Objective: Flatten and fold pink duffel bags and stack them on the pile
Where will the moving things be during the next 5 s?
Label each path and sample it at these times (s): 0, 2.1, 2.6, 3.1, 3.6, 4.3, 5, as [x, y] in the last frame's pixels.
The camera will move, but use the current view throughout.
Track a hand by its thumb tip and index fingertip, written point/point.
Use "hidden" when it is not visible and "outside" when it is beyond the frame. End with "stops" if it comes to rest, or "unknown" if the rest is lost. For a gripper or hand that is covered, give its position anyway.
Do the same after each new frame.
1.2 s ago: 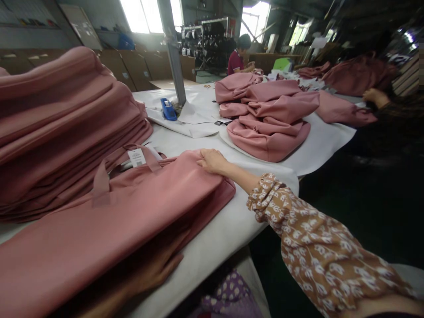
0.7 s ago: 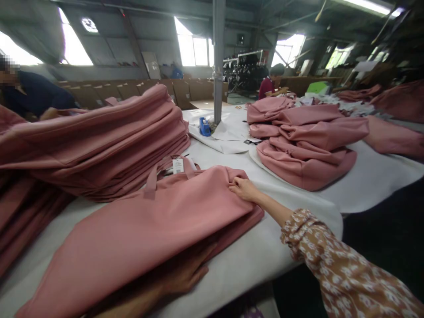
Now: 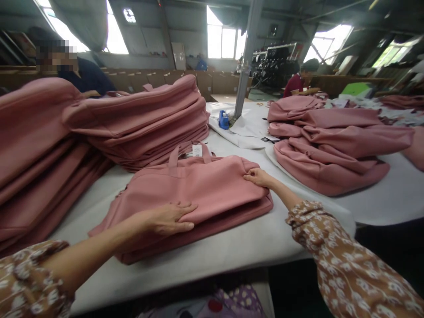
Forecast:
pink duffel bag: [191, 201] [201, 197] [198, 197] [198, 199] [195, 199] [187, 201] [203, 198]
left hand: [194, 228]/[197, 206] [144, 200]/[146, 190] [146, 230]/[149, 213] [142, 232]/[155, 221] [164, 230]/[183, 220] [166, 235]/[190, 224] [191, 251]/[197, 217]
right hand: [244, 177]/[250, 180] [231, 194]/[240, 197] [232, 194]/[238, 197] [243, 208]/[235, 201] [251, 216]/[235, 203] [215, 234]/[211, 206] [233, 210]/[230, 196]

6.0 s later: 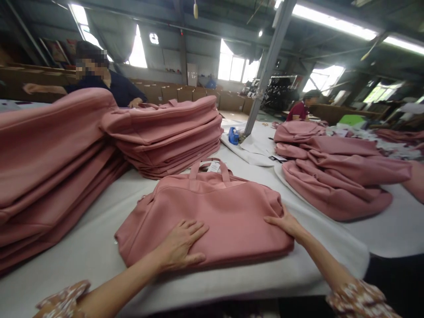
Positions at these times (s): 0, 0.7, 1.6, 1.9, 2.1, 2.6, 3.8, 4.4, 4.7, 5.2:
pink duffel bag: [211, 219] [229, 227] [226, 230] [226, 234] [225, 232] [221, 227] [211, 228] [211, 226] stops
left hand: [202, 260]/[209, 229] [173, 243]/[171, 229] [147, 247]/[142, 243] [146, 254]/[144, 249] [146, 254]/[142, 249] [151, 255]/[146, 252] [196, 298]/[205, 246] [196, 257]/[205, 241] [197, 251]/[201, 242] [198, 250]/[203, 241]
right hand: [267, 216]/[277, 200] [227, 260]/[226, 233] [232, 255]/[230, 232] [223, 265]/[221, 235] [208, 284]/[204, 248] [206, 256]/[207, 231] [208, 241]/[207, 226] [211, 236]/[208, 233] [212, 256]/[210, 228] [213, 240]/[211, 229]

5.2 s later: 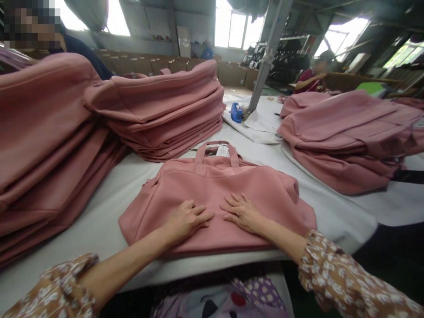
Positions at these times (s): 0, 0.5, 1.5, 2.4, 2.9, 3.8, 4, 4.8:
pink duffel bag: [217, 203] [217, 205] [217, 206] [216, 205] [213, 205] [220, 206] [230, 207] [226, 207]
left hand: [210, 227]/[213, 218] [221, 239]/[219, 237] [222, 235]/[223, 212] [222, 212]/[216, 216] [222, 211]/[216, 215] [231, 236]/[232, 238] [243, 281]/[248, 266] [238, 280]/[236, 269]
right hand: [224, 217]/[220, 207] [225, 212]/[220, 206] [243, 223]/[238, 209] [244, 228]/[239, 208] [239, 223]/[237, 207] [256, 231]/[244, 222] [257, 232]/[245, 221] [256, 237]/[238, 229]

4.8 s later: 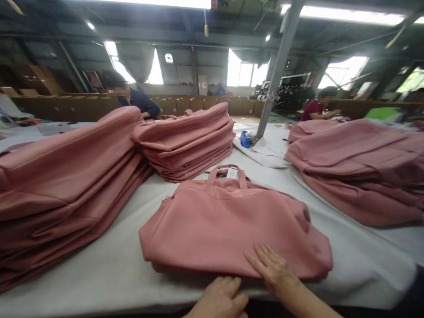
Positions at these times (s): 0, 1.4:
left hand: [246, 312]/[243, 299] [170, 227]/[151, 206]
right hand: [265, 264]/[246, 252] [273, 248]/[272, 225]

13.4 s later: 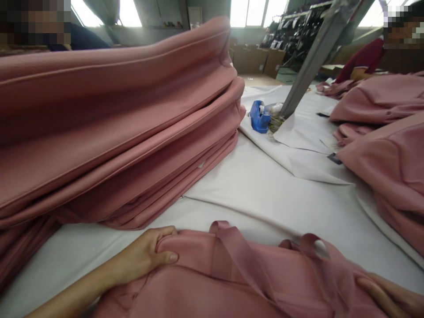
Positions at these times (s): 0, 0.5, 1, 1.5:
pink duffel bag: [248, 287] [251, 280] [238, 283] [252, 281]
left hand: [180, 257]/[171, 255] [180, 242]/[176, 241] unknown

